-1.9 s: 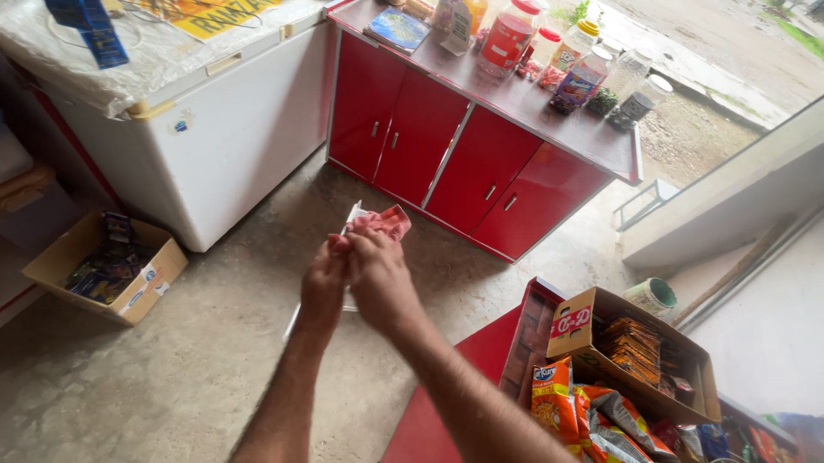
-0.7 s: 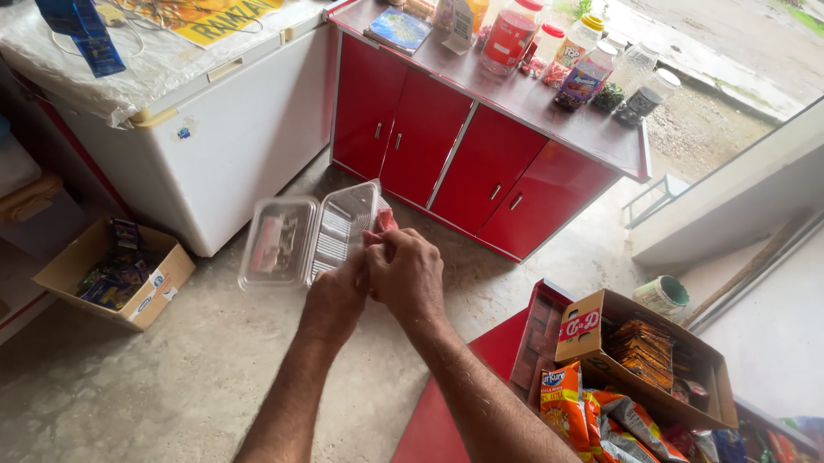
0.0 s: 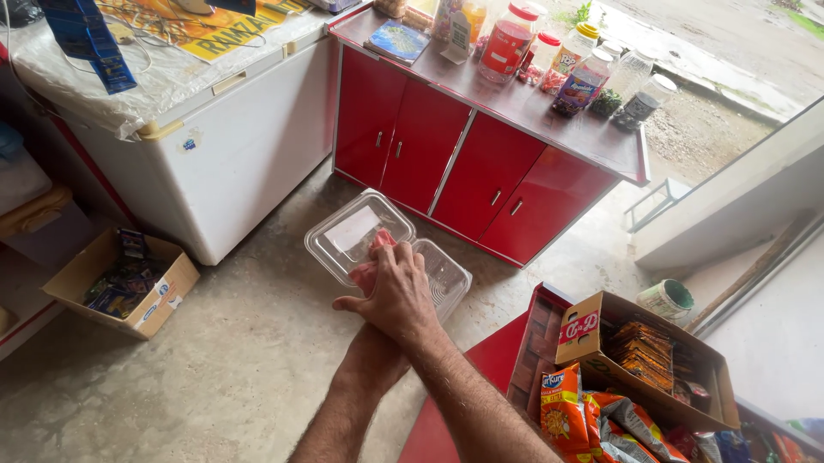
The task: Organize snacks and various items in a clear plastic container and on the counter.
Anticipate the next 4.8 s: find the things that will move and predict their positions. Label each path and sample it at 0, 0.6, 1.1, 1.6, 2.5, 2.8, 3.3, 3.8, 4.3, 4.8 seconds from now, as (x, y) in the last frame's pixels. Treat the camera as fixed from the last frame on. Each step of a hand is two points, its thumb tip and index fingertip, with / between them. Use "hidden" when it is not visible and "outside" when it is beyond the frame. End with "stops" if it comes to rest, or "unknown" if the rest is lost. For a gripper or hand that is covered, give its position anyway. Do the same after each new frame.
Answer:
clear plastic clamshell container: (386, 257) (399, 272) (383, 256) (361, 270) (362, 273) (375, 295) (383, 289) (383, 291) (390, 299) (387, 304)
pinkish-red cloth: (373, 260) (384, 265) (399, 236) (359, 265) (375, 269) (401, 259) (334, 280) (326, 301) (323, 302) (322, 321)
left hand: (414, 336)/(430, 302) (415, 343)/(434, 327) (379, 304)/(379, 326) (319, 256)/(320, 253) (326, 278)/(321, 257) (362, 293)/(363, 271) (328, 271)/(353, 267) (313, 281)/(350, 267) (314, 299)/(342, 270) (314, 301)/(341, 269)
right hand: (335, 311)/(376, 248) (378, 293)/(386, 269) (380, 254)/(390, 251) (353, 301)/(355, 286) (363, 299)/(370, 288) (396, 258)/(413, 238) (341, 292)/(335, 278) (349, 327)/(339, 294) (340, 334)/(334, 301) (347, 349)/(332, 342)

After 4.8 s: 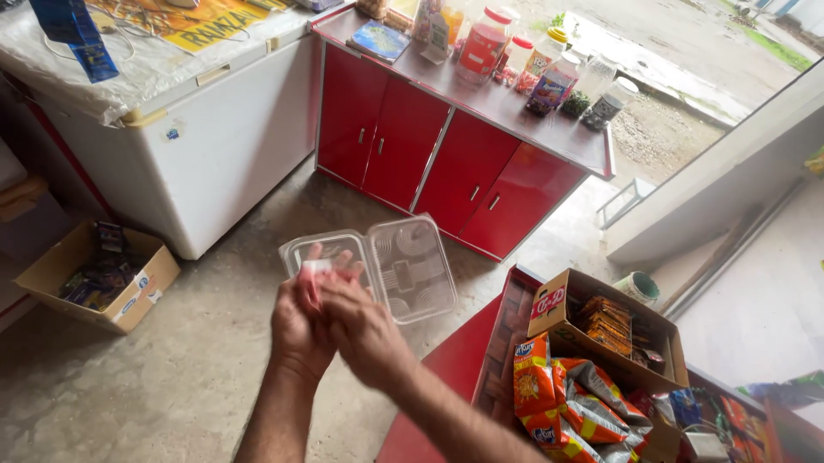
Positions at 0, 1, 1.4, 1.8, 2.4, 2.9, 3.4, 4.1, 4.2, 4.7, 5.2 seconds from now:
clear plastic clamshell container: (372, 273) (349, 253) (394, 253) (383, 259) (348, 252) (331, 251) (335, 279) (344, 270) (347, 261) (345, 267) (369, 271)
pinkish-red cloth: (312, 286) (329, 248) (330, 233) (349, 228) (349, 267) (360, 246) (370, 227) (310, 253) (328, 241) (317, 265) (324, 228)
left hand: (304, 268)/(328, 242) (318, 268)/(341, 270) (323, 255)/(351, 237) (315, 261)/(351, 241) (287, 264)/(307, 230) (293, 251)/(320, 242) (336, 264)/(321, 268) (286, 250)/(306, 234) (296, 247)/(322, 237) (286, 257)/(309, 232) (302, 242)/(333, 228)
right hand: (335, 311)/(321, 305) (329, 257)/(324, 248) (346, 245)/(345, 236) (351, 243)/(350, 236) (349, 267)/(359, 270) (345, 289)/(348, 278) (370, 245)/(365, 230) (317, 279)/(308, 267) (328, 263)/(321, 249) (326, 272)/(320, 267) (328, 243)/(329, 241)

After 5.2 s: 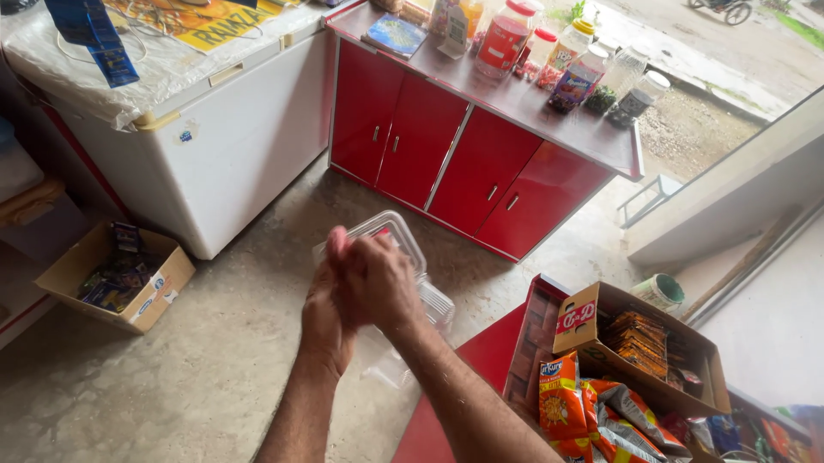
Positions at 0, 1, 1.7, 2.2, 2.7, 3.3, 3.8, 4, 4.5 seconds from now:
clear plastic clamshell container: (386, 289) (361, 282) (366, 283) (351, 282) (356, 266) (401, 269) (446, 274) (475, 287) (522, 331)
pinkish-red cloth: (340, 244) (383, 233) (380, 217) (383, 228) (366, 265) (412, 259) (453, 274) (481, 285) (566, 316)
left hand: (317, 260)/(350, 243) (321, 260)/(351, 244) (325, 259)/(358, 246) (315, 265)/(354, 252) (303, 260)/(344, 247) (366, 253)/(400, 239) (435, 262)/(462, 254) (453, 265)/(493, 262) (533, 303)/(531, 277)
right hand: (344, 260)/(345, 258) (383, 240)/(386, 239) (380, 231)/(387, 220) (375, 246)/(378, 228) (375, 277)/(359, 277) (419, 272)/(415, 262) (437, 319)/(452, 268) (457, 325)/(480, 277) (569, 341)/(566, 311)

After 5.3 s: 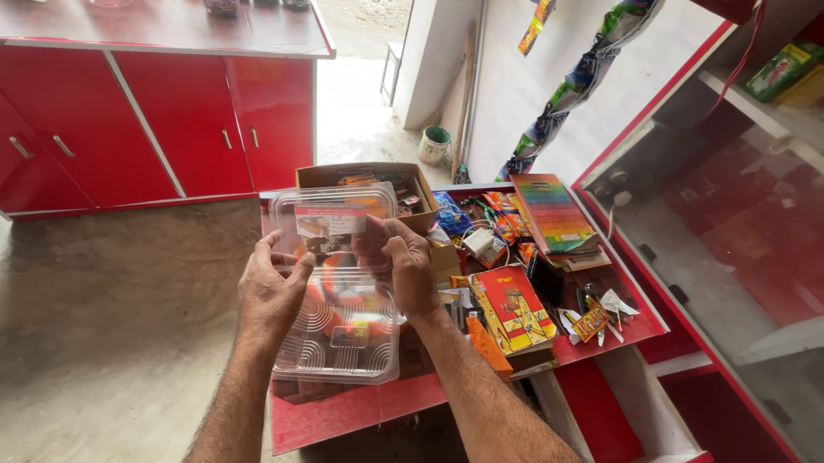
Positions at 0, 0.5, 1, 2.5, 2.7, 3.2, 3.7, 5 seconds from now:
clear plastic clamshell container: (335, 283) (351, 310) (333, 332) (241, 429) (219, 433) (237, 423) (244, 412) (433, 330)
pinkish-red cloth: (371, 244) (386, 271) (375, 296) (300, 370) (298, 396) (294, 409) (294, 378) (294, 378)
left hand: (310, 259)/(270, 233) (315, 282)/(303, 254) (285, 297)/(278, 269) (154, 446)/(153, 421) outside/(125, 440) (159, 449)/(158, 428) (178, 436)/(178, 420) (397, 333)/(396, 328)
right hand: (388, 245)/(361, 230) (404, 259)/(385, 252) (408, 274)/(360, 285) (308, 362)/(289, 370) (305, 388)/(290, 388) (310, 448)/(272, 408) (314, 343)/(299, 362) (468, 320)/(464, 317)

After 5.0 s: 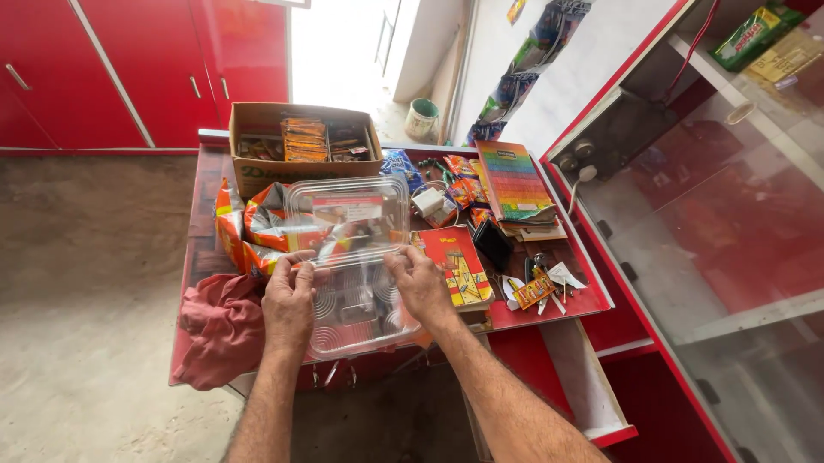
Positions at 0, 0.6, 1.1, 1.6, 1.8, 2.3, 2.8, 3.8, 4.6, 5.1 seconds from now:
clear plastic clamshell container: (352, 264) (391, 250) (432, 245) (463, 230) (476, 223) (490, 211) (496, 201) (496, 218) (472, 209) (476, 213)
left hand: (309, 260)/(313, 258) (358, 250)/(357, 248) (405, 245)/(400, 247) (438, 227)/(437, 229) (456, 217)/(451, 221) (478, 205)/(477, 213) (489, 208)/(485, 208) (477, 204)/(472, 206) (464, 209)/(464, 214) (463, 215)/(456, 213)
right hand: (388, 255)/(391, 257) (425, 244)/(428, 238) (464, 238)/(463, 240) (510, 223)/(503, 232) (521, 224)/(514, 232) (548, 210)/(534, 219) (546, 211)/(534, 213) (546, 229)/(534, 226) (522, 251)/(520, 235) (526, 240)/(520, 236)

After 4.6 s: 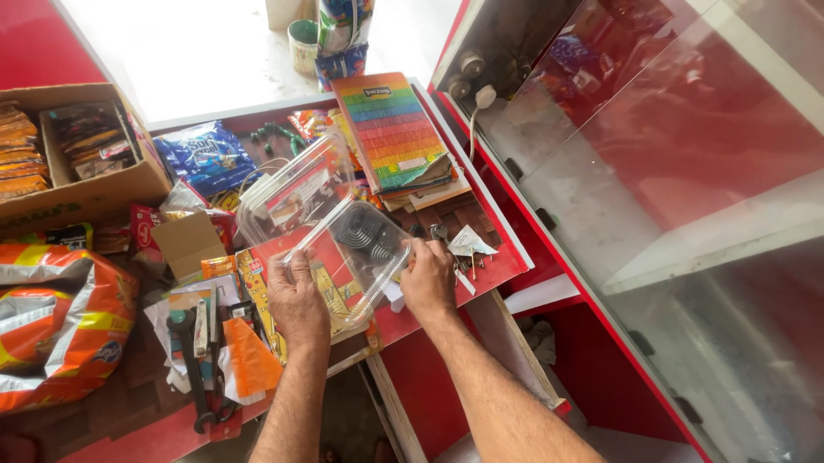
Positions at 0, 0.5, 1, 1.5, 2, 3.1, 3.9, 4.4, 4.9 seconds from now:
clear plastic clamshell container: (324, 238) (330, 242) (325, 239) (320, 240) (332, 236) (349, 225) (344, 226) (318, 235) (337, 245)
orange snack sachet: hidden hidden (427, 248) (340, 285) (362, 253) (376, 243) (377, 241) (364, 245) (357, 264)
small orange snack sachet: hidden hidden hidden hidden (443, 294) hidden (366, 261) (347, 280) (351, 280)
left hand: (299, 250)/(307, 252) (304, 256)/(295, 254) (297, 257)/(295, 258) (299, 261)/(296, 261) (304, 261)/(300, 261) (331, 256)/(324, 256) (330, 260)/(322, 258) (313, 262)/(300, 260) (329, 237)/(326, 211)
right hand: (413, 269)/(407, 248) (413, 256)/(406, 251) (434, 241)/(436, 242) (371, 243)/(376, 237) (357, 266)/(354, 262) (435, 288)/(430, 266) (379, 238)/(382, 219) (393, 248)/(406, 220) (379, 250)/(386, 223)

